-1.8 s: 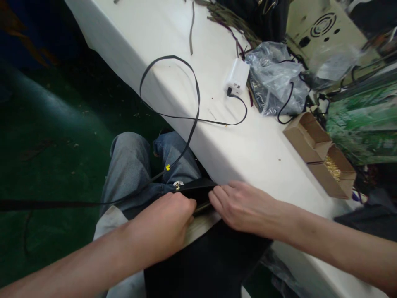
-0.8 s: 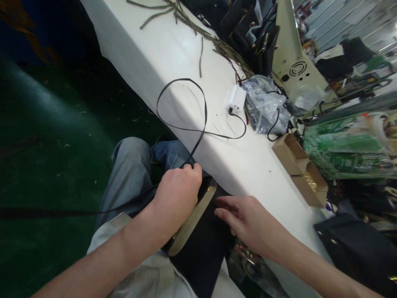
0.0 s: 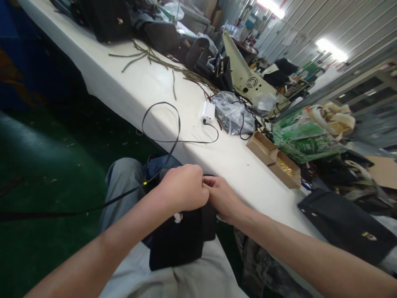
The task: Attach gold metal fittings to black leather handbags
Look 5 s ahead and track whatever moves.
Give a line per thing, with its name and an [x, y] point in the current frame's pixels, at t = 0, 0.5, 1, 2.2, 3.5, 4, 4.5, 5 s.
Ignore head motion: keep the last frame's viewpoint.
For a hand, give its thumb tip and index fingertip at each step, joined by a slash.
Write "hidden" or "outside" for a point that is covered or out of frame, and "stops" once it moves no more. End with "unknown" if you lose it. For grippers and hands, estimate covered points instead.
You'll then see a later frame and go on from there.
black leather handbag with tissue-wrapped clasp: [181, 228] [222, 238] [209, 227] [208, 219] [206, 221] [206, 225] [206, 228] [202, 228]
left hand: [201, 187]/[200, 190] [184, 186]/[180, 198] [177, 210]/[180, 219] [179, 211]/[183, 209] [173, 211]/[182, 206] [178, 206]/[178, 206] [179, 205]/[180, 212] [179, 204]/[179, 214]
right hand: [193, 183]/[197, 193] [189, 195]/[191, 202] [184, 215]/[184, 218] [187, 204]/[185, 209] [182, 207]/[181, 213] [182, 208]/[178, 212] [180, 209]/[182, 215] [182, 202]/[184, 214]

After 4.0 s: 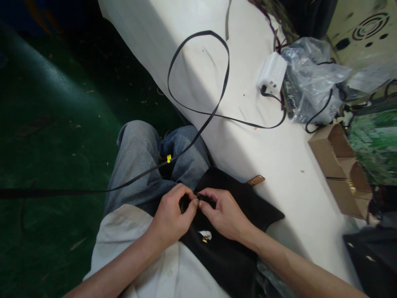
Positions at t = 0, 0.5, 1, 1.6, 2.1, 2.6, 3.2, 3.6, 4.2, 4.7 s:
black leather handbag with tissue-wrapped clasp: [226, 236] [225, 238] [221, 240] [228, 245] [228, 249] [225, 250] [228, 250] [227, 251] [226, 253] [226, 255]
left hand: [194, 198]/[194, 198] [195, 197]/[196, 205] [196, 197]/[194, 207] [198, 199]/[195, 211] [197, 202]/[195, 210] [199, 202]/[194, 211] [198, 205]/[196, 214] [198, 205]/[194, 213] [199, 205]/[194, 216] [197, 210]/[196, 219]
right hand: [199, 202]/[193, 204] [196, 203]/[197, 208] [203, 200]/[200, 210] [200, 202]/[200, 211] [201, 200]/[199, 207] [208, 214]/[202, 204] [202, 212]/[203, 213] [202, 209]/[201, 210] [203, 213]/[200, 213] [202, 215]/[199, 214]

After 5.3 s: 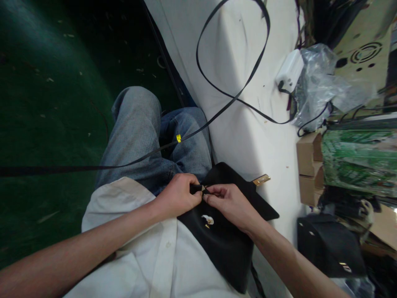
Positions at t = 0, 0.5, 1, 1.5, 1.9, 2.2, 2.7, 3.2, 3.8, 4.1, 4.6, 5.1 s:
black leather handbag with tissue-wrapped clasp: [223, 228] [224, 227] [225, 228] [225, 228] [224, 226] [225, 225] [226, 222] [217, 215] [222, 214] [216, 210] [215, 208] [213, 207]
left hand: [199, 193]/[200, 196] [200, 193]/[200, 195] [201, 195]/[200, 196] [202, 195]/[199, 195] [204, 193]/[199, 194] [204, 192]/[200, 194] [205, 187]/[205, 186] [200, 181]/[197, 184] [203, 183]/[198, 186] [201, 183]/[192, 187] [203, 180]/[195, 184] [203, 178]/[194, 183]
right hand: [203, 199]/[203, 203] [204, 199]/[203, 201] [204, 200]/[204, 202] [205, 198]/[204, 201] [207, 196]/[208, 199] [208, 196]/[209, 198] [207, 190]/[209, 194] [201, 185]/[198, 186] [205, 187]/[202, 186] [206, 188]/[201, 185] [204, 184]/[202, 181] [305, 171]/[299, 166]

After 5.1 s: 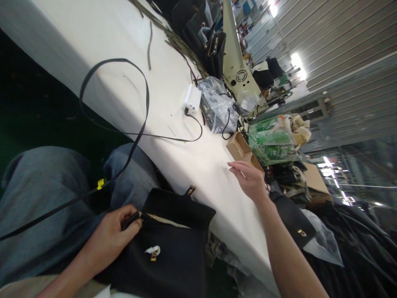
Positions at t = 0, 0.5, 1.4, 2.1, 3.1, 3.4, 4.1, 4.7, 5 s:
black leather handbag with tissue-wrapped clasp: [163, 247] [164, 248] [165, 255] [161, 257] [158, 263] [159, 263] [157, 256] [160, 256] [163, 254]
left hand: [143, 218]/[137, 228] [143, 218]/[138, 226] [146, 222]/[146, 226] [144, 227]/[144, 229] [139, 231]/[140, 235] [139, 235]/[139, 237] [136, 256]/[138, 224] [138, 285]/[145, 223] [144, 277]/[148, 217]
right hand: [233, 168]/[228, 166] [229, 166]/[228, 168] [154, 221]/[149, 226] [154, 222]/[147, 229] [149, 227]/[144, 223] [149, 228]/[143, 225] [140, 231]/[141, 241] [145, 241]/[144, 244] [149, 236]/[145, 243]

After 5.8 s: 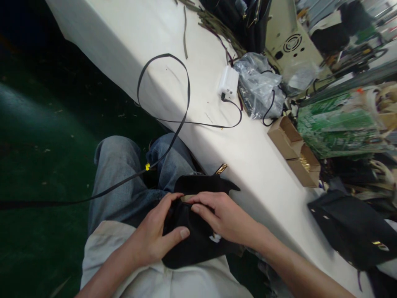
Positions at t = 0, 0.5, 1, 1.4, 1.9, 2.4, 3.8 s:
black leather handbag with tissue-wrapped clasp: [198, 227] [192, 218] [192, 221] [190, 221] [193, 217] [198, 215] [201, 214]
left hand: [186, 229]/[183, 197] [166, 205]/[170, 191] [156, 221]/[156, 199] [155, 228]/[160, 209] [157, 239]/[163, 209] [164, 239]/[170, 209] [167, 237]/[172, 204]
right hand: [194, 208]/[185, 206] [223, 227]/[216, 209] [254, 250]/[224, 242] [237, 217]/[225, 214] [235, 222]/[233, 227] [237, 221]/[231, 225] [240, 226]/[235, 228]

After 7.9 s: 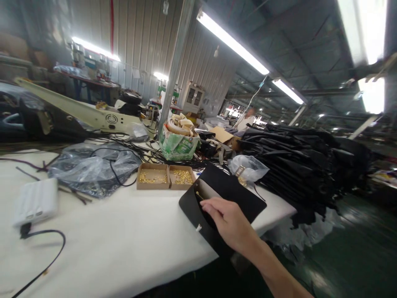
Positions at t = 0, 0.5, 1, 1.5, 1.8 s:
black leather handbag with gold clasp: [220, 209] [218, 208] [200, 215] [196, 218] [196, 214]
right hand: [207, 205]/[201, 207] [220, 219]/[224, 222] [207, 234]/[206, 238] [220, 246]/[222, 251] [219, 244]/[212, 246]

